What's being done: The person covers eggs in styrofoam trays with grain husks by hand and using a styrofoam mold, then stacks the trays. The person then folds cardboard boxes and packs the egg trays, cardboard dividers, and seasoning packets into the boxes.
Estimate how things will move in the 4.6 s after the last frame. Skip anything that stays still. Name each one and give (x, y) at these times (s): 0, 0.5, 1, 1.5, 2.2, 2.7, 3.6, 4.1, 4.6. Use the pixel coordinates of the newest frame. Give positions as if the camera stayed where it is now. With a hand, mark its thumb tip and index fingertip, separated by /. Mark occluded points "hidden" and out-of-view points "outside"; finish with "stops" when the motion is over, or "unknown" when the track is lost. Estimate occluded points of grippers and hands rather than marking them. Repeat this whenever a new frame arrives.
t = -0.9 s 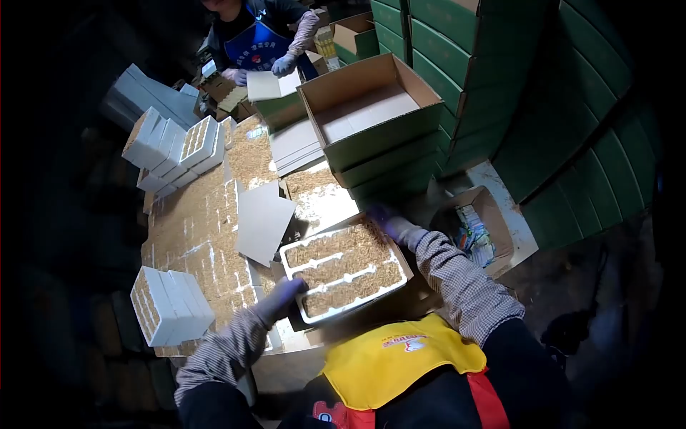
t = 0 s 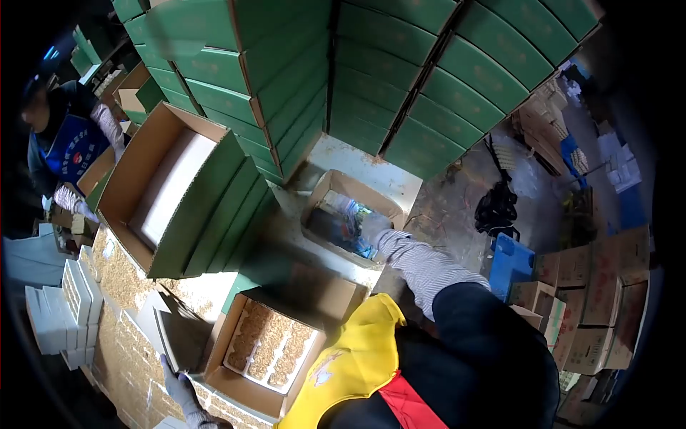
green cardboard box: (260, 352) (260, 352) (260, 352) (264, 346) (118, 196) (143, 162) stops
cardboard divider sheet: (153, 330) (181, 402) (256, 365) (268, 344) (129, 186) hidden hidden hidden hidden
seasoning packet: (359, 218) (296, 245) hidden hidden hidden hidden hidden hidden hidden
green cardboard box: hidden hidden hidden hidden (238, 326) (266, 328) (262, 353) (271, 364) (271, 333)
left hand: (182, 380)/(162, 355) outside/(189, 416) (288, 386)/(285, 373) (259, 371)/(257, 365) (90, 265)/(102, 258) (292, 378)/(273, 363) (278, 394)/(252, 380) (254, 391)/(236, 377) (228, 366)/(213, 363)
right hand: (361, 226)/(367, 223) (315, 259)/(306, 249) (274, 351)/(252, 346) (284, 336)/(295, 326) (225, 187)/(216, 139) (331, 298)/(308, 298) (306, 356)/(296, 356) (324, 359)/(287, 336) (263, 272)/(256, 258)

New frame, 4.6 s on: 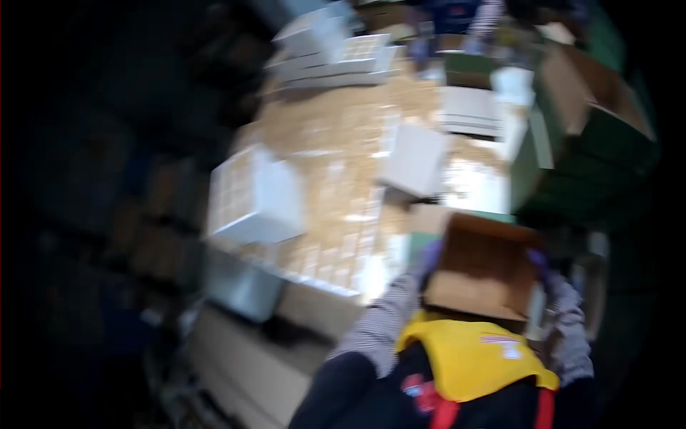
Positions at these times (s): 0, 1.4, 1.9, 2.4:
styrofoam egg tray with husks: (236, 194) (475, 273) (468, 271) (468, 271)
seasoning packet: hidden hidden (581, 297) (614, 288)
left hand: (436, 237)/(426, 221) (455, 287)/(433, 271) (415, 177)/(402, 157) (413, 191)/(406, 187)
right hand: (532, 240)/(533, 229) (529, 231)/(526, 235) (574, 293)/(575, 301) (601, 283)/(600, 271)

